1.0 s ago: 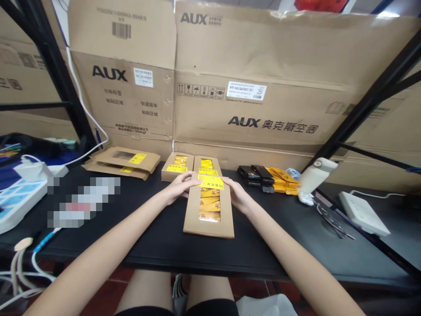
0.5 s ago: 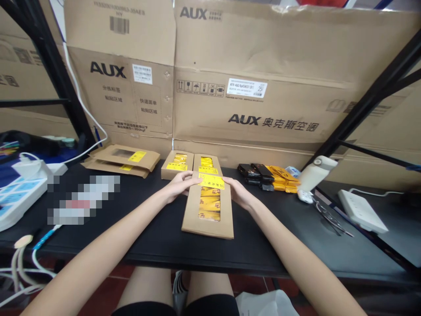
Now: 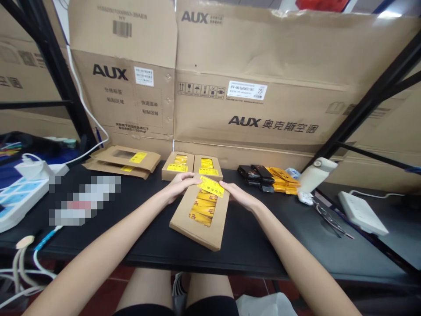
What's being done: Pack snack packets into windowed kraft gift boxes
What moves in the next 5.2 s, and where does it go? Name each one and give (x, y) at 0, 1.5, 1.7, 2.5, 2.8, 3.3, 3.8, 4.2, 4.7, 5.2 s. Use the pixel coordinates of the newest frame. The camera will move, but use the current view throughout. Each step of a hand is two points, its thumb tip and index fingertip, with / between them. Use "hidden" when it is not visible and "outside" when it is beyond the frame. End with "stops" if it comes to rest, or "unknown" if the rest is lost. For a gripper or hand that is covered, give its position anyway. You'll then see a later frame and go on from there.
filled windowed kraft box: (203, 209) (219, 183) (222, 185) (222, 190) (220, 199) (220, 198) (219, 191) (221, 188) (218, 187) (212, 191)
left hand: (202, 180)/(201, 178) (212, 197)/(210, 172) (214, 201)/(212, 175) (214, 206)/(218, 177) (213, 214)/(220, 188) (213, 212)/(220, 184) (213, 205)/(221, 180) (215, 202)/(220, 176) (214, 200)/(213, 178) (210, 187)/(208, 172)
right hand: (219, 182)/(211, 190) (239, 171)/(235, 165) (240, 172)/(238, 170) (239, 174)/(231, 175) (242, 190)/(237, 185) (237, 191)/(231, 185) (237, 180)/(233, 179) (233, 174)/(231, 173) (235, 174)/(228, 171) (222, 189)/(225, 173)

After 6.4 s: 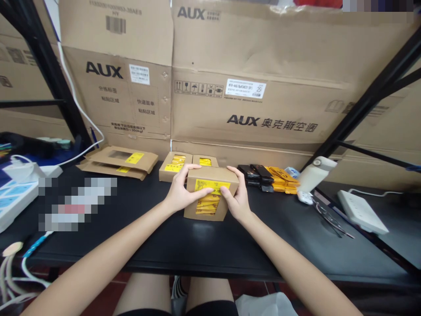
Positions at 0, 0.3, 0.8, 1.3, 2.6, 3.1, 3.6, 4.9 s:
filled windowed kraft box: (209, 193) (210, 193) (209, 194) (208, 189) (200, 180) (244, 156) (234, 170) (224, 186)
left hand: (210, 190)/(201, 169) (210, 190)/(201, 169) (210, 192)/(200, 169) (209, 190)/(193, 155) (201, 176)/(197, 168) (193, 170)/(189, 170) (194, 176)/(190, 170) (206, 189)/(207, 182)
right hand: (221, 188)/(228, 167) (222, 187)/(228, 169) (222, 186)/(228, 168) (217, 185)/(229, 165) (209, 195)/(217, 169) (254, 163)/(254, 158) (246, 169)/(245, 166) (240, 166)/(228, 171)

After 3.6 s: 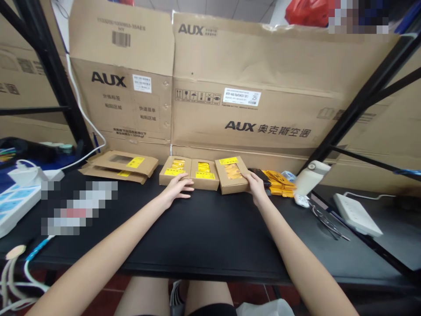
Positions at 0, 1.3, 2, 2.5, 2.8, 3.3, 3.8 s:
filled windowed kraft box: (232, 174) (222, 190) (226, 172) (240, 183) (234, 182) (229, 183) (225, 184)
left hand: (193, 179)/(189, 174) (205, 192)/(206, 186) (202, 184)/(199, 179) (195, 177)/(192, 175) (194, 177)/(192, 176) stops
right hand: (243, 173)/(242, 170) (237, 170)/(226, 175) (241, 170)/(238, 169) (253, 170)/(254, 174) (245, 170)/(248, 176) (235, 175)/(233, 173) (217, 200)/(218, 178)

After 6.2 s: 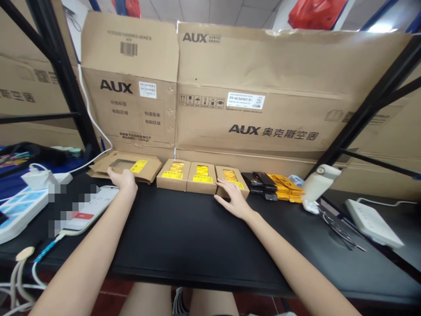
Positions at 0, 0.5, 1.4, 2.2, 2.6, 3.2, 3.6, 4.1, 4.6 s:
empty windowed kraft box: (129, 166) (151, 177) (203, 202) (204, 223) (208, 223) (210, 222) (210, 224) (216, 228) (217, 230)
right hand: (216, 197)/(215, 185) (216, 198)/(215, 184) (228, 185)/(223, 180) (220, 189)/(207, 192) (223, 190)/(207, 195) (222, 189)/(217, 186) (222, 187)/(220, 194) stops

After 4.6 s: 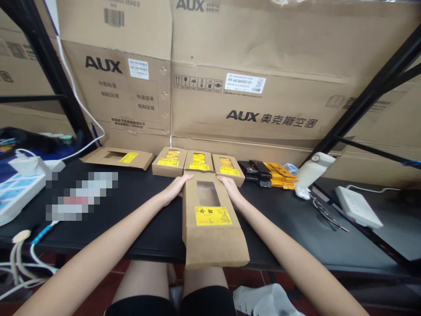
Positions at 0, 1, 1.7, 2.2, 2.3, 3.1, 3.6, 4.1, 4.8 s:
empty windowed kraft box: (212, 212) (199, 215) (192, 217) (190, 216) (189, 216) (186, 217) (188, 216) (188, 217) (195, 219)
left hand: (193, 173)/(199, 182) (193, 172)/(198, 175) (191, 172)/(190, 178) (190, 173)/(190, 170) (189, 173)/(191, 172) (189, 174)/(191, 178) stops
right hand: (218, 175)/(214, 181) (216, 174)/(221, 185) (213, 178)/(205, 181) (213, 178)/(203, 181) (212, 178)/(203, 180) (206, 190)/(202, 180) (206, 186)/(201, 181) (212, 181)/(202, 182) (212, 181)/(205, 180)

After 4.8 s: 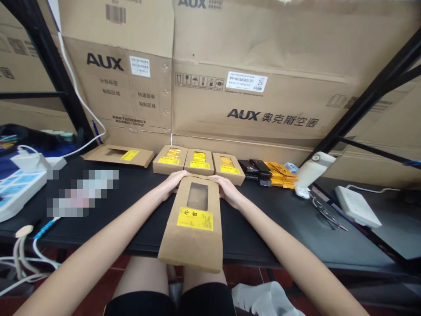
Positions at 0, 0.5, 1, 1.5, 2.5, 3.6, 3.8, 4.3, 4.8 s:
empty windowed kraft box: (195, 217) (196, 216) (200, 214) (196, 216) (218, 209) (222, 211) (223, 212) (221, 208) (221, 203)
left hand: (191, 173)/(190, 177) (193, 175)/(195, 176) (195, 173)/(195, 176) (194, 174)/(196, 176) (195, 177)/(200, 171) (198, 180)/(203, 173) (199, 181)/(204, 175) (194, 175)/(203, 170) (191, 168)/(201, 170)
right hand: (213, 180)/(206, 179) (212, 177)/(206, 177) (213, 175)/(207, 176) (212, 178)/(207, 179) (214, 178)/(208, 178) (221, 190)/(215, 181) (220, 187)/(214, 180) (219, 178)/(209, 182) (220, 174)/(212, 179)

